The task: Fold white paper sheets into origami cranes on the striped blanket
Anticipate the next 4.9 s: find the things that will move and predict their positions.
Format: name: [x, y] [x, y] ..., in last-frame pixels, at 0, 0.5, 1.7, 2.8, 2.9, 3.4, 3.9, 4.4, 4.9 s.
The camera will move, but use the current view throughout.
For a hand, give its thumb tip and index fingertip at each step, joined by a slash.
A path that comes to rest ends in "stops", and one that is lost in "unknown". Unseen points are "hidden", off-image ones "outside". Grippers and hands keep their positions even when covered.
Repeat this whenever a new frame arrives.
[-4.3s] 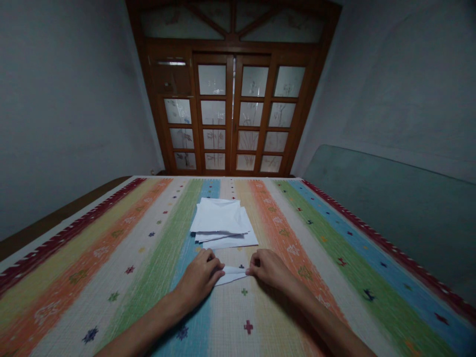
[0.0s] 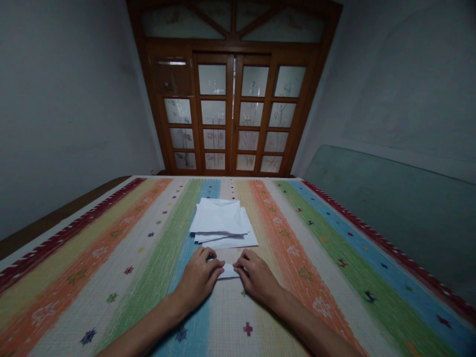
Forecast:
white paper origami crane: [228, 271] [227, 271] [217, 269] [226, 284] [226, 285] [225, 279] [227, 281] stops
left hand: [221, 268]/[225, 266] [221, 273]/[225, 266] [207, 270]/[214, 264] [217, 281]/[222, 277] [217, 282]/[226, 279] [216, 278]/[222, 280] [220, 273]/[224, 258] [220, 269]/[223, 249] [223, 271]/[220, 263]
right hand: [237, 269]/[234, 271] [234, 273]/[234, 273] [238, 268]/[227, 262] [237, 285]/[226, 279] [237, 287]/[226, 279] [235, 290]/[227, 279] [233, 271]/[233, 276] [232, 270]/[234, 272] [233, 271]/[233, 268]

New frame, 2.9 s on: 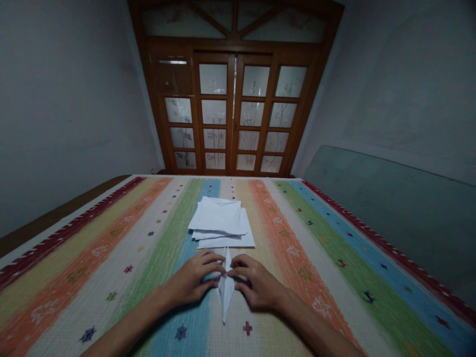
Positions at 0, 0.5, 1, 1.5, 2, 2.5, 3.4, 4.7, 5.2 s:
white paper origami crane: [226, 285] [225, 278] [227, 280] [227, 282] [227, 282] [227, 282] [229, 271] [228, 259] [228, 257]
left hand: [217, 281]/[226, 278] [216, 277]/[222, 279] [219, 272]/[224, 257] [220, 269]/[223, 249] [223, 271]/[220, 263] [223, 273]/[221, 267] [223, 267]/[227, 267] [224, 268]/[223, 260] [225, 268]/[220, 253]
right hand: [237, 287]/[226, 278] [235, 289]/[227, 279] [232, 271]/[233, 275] [232, 269]/[234, 271] [233, 271]/[233, 267] [231, 273]/[233, 272] [241, 267]/[234, 266] [231, 266]/[232, 255] [230, 268]/[235, 253]

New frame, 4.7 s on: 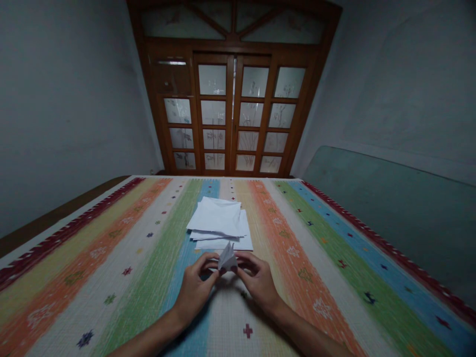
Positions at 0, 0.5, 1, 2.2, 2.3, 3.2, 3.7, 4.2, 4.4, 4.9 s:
white paper origami crane: [228, 261] [228, 259] [230, 262] [226, 270] [227, 270] [228, 272] [228, 272] [227, 269] [227, 269] [228, 274]
left hand: [223, 270]/[222, 261] [224, 270]/[220, 254] [226, 273]/[229, 266] [226, 271]/[232, 274] [226, 272]/[233, 273] [228, 273]/[230, 265] [227, 269]/[228, 269] [228, 272]/[228, 271] [228, 273]/[229, 271] [225, 277]/[231, 264]
right hand: [231, 268]/[232, 256] [229, 270]/[235, 254] [232, 271]/[230, 269] [233, 274]/[232, 269] [233, 272]/[233, 268] [233, 269]/[227, 271] [228, 281]/[226, 264] [229, 273]/[230, 279] stops

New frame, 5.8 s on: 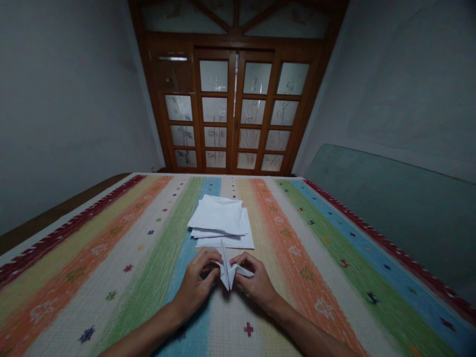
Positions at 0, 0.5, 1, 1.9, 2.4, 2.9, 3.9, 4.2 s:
left hand: [219, 269]/[223, 266] [221, 275]/[225, 274] [224, 267]/[224, 281] [223, 271]/[222, 278] [220, 270]/[218, 277] [218, 274]/[221, 275] [218, 270]/[226, 265] [219, 269]/[226, 261]
right hand: [230, 274]/[236, 271] [227, 275]/[231, 268] [230, 270]/[230, 271] [232, 276]/[234, 255] [236, 270]/[228, 276] [231, 271]/[227, 264] [235, 271]/[230, 268] [237, 271]/[230, 267]

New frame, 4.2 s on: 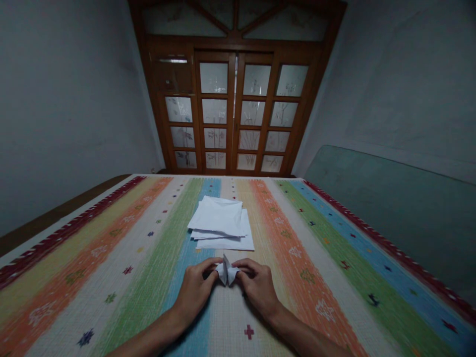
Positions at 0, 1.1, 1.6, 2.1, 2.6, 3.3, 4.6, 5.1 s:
left hand: [219, 271]/[226, 263] [229, 276]/[226, 260] [228, 274]/[227, 261] [225, 275]/[227, 262] [226, 274]/[226, 262] [229, 279]/[228, 263] [222, 273]/[225, 270] [220, 273]/[225, 268]
right hand: [237, 272]/[230, 269] [236, 269]/[230, 266] [240, 264]/[238, 254] [243, 262]/[238, 261] [237, 264]/[235, 269] [236, 262]/[238, 263] [234, 274]/[228, 262] [225, 284]/[226, 266]

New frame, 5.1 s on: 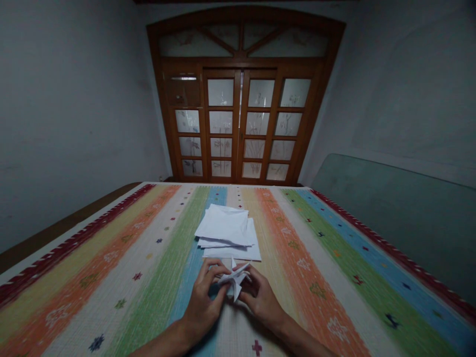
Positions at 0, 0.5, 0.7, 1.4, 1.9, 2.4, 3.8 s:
white paper origami crane: [235, 279] [234, 279] [235, 280] [233, 285] [235, 289] [233, 287] [230, 283]
left hand: [227, 283]/[233, 278] [232, 286]/[235, 279] [233, 287]/[239, 283] [228, 287]/[237, 284] [225, 296]/[241, 298] [232, 292]/[241, 296] [221, 277]/[229, 271]
right hand: [232, 294]/[233, 275] [233, 289]/[232, 271] [233, 290]/[234, 271] [237, 295]/[229, 277] [236, 293]/[229, 276] [239, 292]/[232, 273] [232, 288]/[221, 275]

